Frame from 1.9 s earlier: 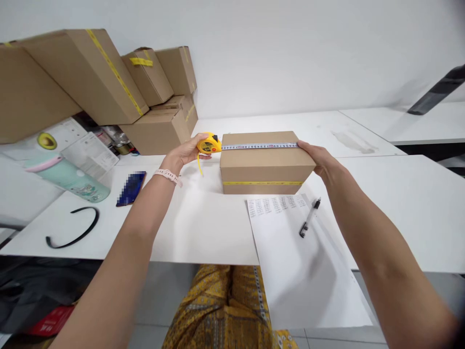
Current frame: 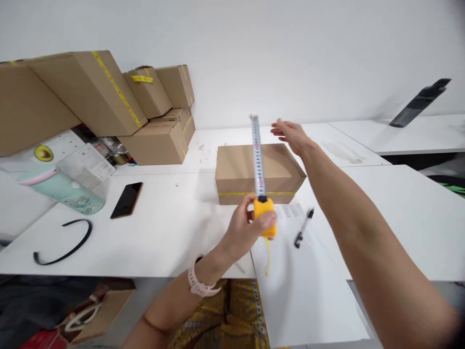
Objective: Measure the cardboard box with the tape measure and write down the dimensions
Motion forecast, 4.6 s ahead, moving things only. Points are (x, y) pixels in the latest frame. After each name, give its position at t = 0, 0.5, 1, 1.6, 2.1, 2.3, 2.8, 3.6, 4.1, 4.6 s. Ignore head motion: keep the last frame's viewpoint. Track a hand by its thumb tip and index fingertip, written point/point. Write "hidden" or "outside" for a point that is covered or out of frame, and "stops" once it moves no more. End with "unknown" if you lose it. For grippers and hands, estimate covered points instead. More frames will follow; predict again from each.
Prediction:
yellow tape measure: (264, 216) (206, 183) (239, 201) (239, 215) (243, 218) (243, 218) (243, 219) (193, 238) (209, 279) (234, 285)
cardboard box with yellow tape: (254, 174) (253, 174) (251, 156) (249, 156) (250, 156) (250, 156) (250, 158) (251, 175) stops
left hand: (276, 213)/(264, 203) (208, 176)/(208, 176) (250, 201)/(245, 193) (246, 214)/(246, 206) (250, 217)/(248, 208) (250, 217)/(247, 209) (250, 219)/(247, 209) (199, 241)/(194, 225) (211, 299)/(217, 258) (237, 309)/(238, 250)
right hand: (276, 119)/(275, 130) (288, 151)/(288, 143) (279, 132)/(270, 132) (268, 133)/(260, 125) (266, 137)/(256, 129) (266, 136)/(256, 129) (268, 136)/(256, 130) (262, 166)/(263, 152) (302, 182)/(288, 167) (257, 257)/(245, 253)

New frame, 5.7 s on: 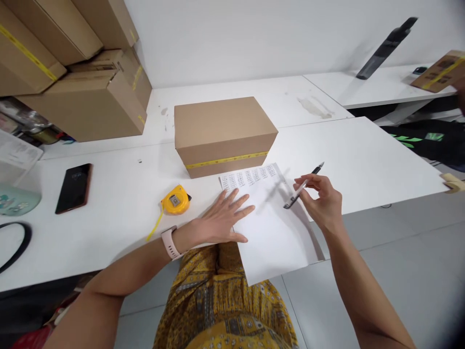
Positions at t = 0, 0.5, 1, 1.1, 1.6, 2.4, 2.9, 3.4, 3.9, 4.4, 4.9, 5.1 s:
black and white pen: (303, 186) (285, 179) (280, 171) (280, 170) (278, 172) (278, 170) stops
left hand: (248, 243)/(255, 210) (254, 215)/(249, 202) stops
right hand: (297, 187)/(302, 181) (256, 172)/(258, 178) (253, 172)/(263, 177) stops

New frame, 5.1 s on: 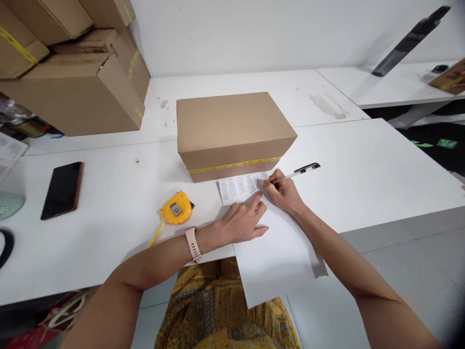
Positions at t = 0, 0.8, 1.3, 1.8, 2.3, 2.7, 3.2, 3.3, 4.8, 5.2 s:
yellow tape measure: (177, 208) (177, 208) (177, 208) (177, 208) (177, 208) (177, 208) (177, 208) (177, 208) (154, 154) (154, 125)
black and white pen: (291, 175) (291, 175) (292, 174) (292, 174) (292, 174) (293, 173) (317, 176) (309, 183) (317, 224) (317, 224)
left hand: (266, 228)/(259, 208) (266, 228)/(259, 208) (266, 228)/(259, 208) (266, 228)/(260, 209) (266, 228)/(259, 209) (266, 228)/(259, 208) (265, 228)/(259, 208) (265, 228)/(260, 209) (151, 153)/(152, 142) (148, 111)/(151, 113)
right hand: (264, 183)/(270, 185) (263, 183)/(270, 185) (264, 183)/(271, 185) (264, 182)/(271, 185) (265, 182)/(272, 185) (266, 182)/(273, 184) (287, 170)/(288, 172) (296, 169)/(292, 167) (309, 96)/(306, 128) (272, 108)/(275, 117)

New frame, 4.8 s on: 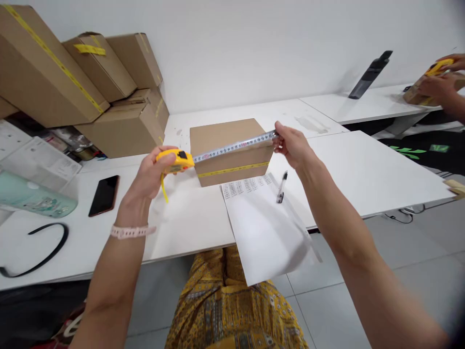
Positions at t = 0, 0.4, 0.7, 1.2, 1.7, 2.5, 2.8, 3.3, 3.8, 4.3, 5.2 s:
yellow tape measure: (177, 161) (176, 145) (176, 144) (176, 144) (175, 140) (252, 180) (255, 183) (253, 183) (250, 181) (188, 187) (176, 157)
cardboard box with yellow tape: (231, 151) (231, 151) (231, 151) (231, 151) (231, 151) (231, 151) (231, 151) (231, 151) (231, 151) (231, 151) (218, 140)
left hand: (178, 155)/(178, 151) (176, 134)/(176, 136) (176, 133)/(179, 137) (177, 132)/(180, 139) (177, 131)/(179, 132) (254, 157)/(250, 172) (258, 163)/(250, 172) (263, 168)/(250, 173) (256, 170)/(246, 170) (195, 182)/(185, 173) (180, 147)/(174, 145)
right hand: (272, 119)/(278, 138) (258, 128)/(262, 134) (255, 131)/(258, 138) (255, 130)/(260, 139) (260, 128)/(265, 136) (226, 118)/(231, 125) (227, 120)/(233, 123) unknown

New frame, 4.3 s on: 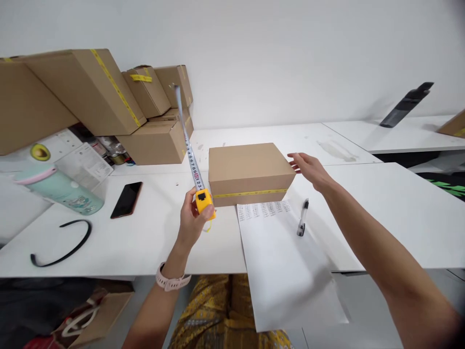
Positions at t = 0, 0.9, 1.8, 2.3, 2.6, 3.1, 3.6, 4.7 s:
yellow tape measure: (204, 203) (197, 173) (255, 222) (256, 222) (254, 223) (253, 292) (261, 323) (210, 223)
cardboard box with yellow tape: (249, 174) (240, 161) (239, 155) (238, 156) (238, 156) (237, 175) (237, 169) (237, 169)
black and white pen: (303, 218) (303, 218) (303, 218) (303, 218) (303, 218) (303, 218) (303, 218) (322, 205)
left hand: (214, 203)/(205, 191) (206, 169)/(200, 165) (265, 218)/(257, 211) (267, 221)/(258, 211) (265, 224)/(255, 210) (268, 323)/(257, 268) outside/(265, 295) (218, 228)/(217, 213)
right hand: (291, 153)/(286, 156) (260, 127)/(259, 138) (255, 131)/(242, 130) (254, 133)/(244, 130) (249, 133)/(246, 128) (249, 171)/(251, 160) (312, 199)/(302, 199) (324, 206)/(319, 201)

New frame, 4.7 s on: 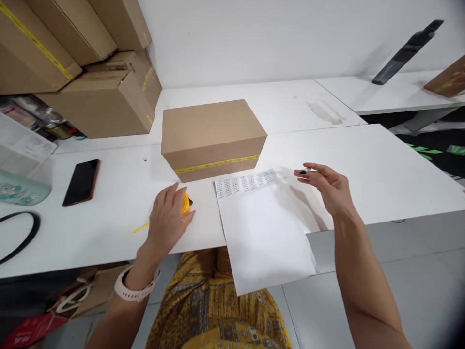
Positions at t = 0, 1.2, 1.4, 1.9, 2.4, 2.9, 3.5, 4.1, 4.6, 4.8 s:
black and white pen: (305, 173) (292, 169) stops
left hand: (194, 207)/(192, 191) (274, 221)/(265, 200) stops
right hand: (306, 173)/(302, 168) (264, 177)/(273, 180) stops

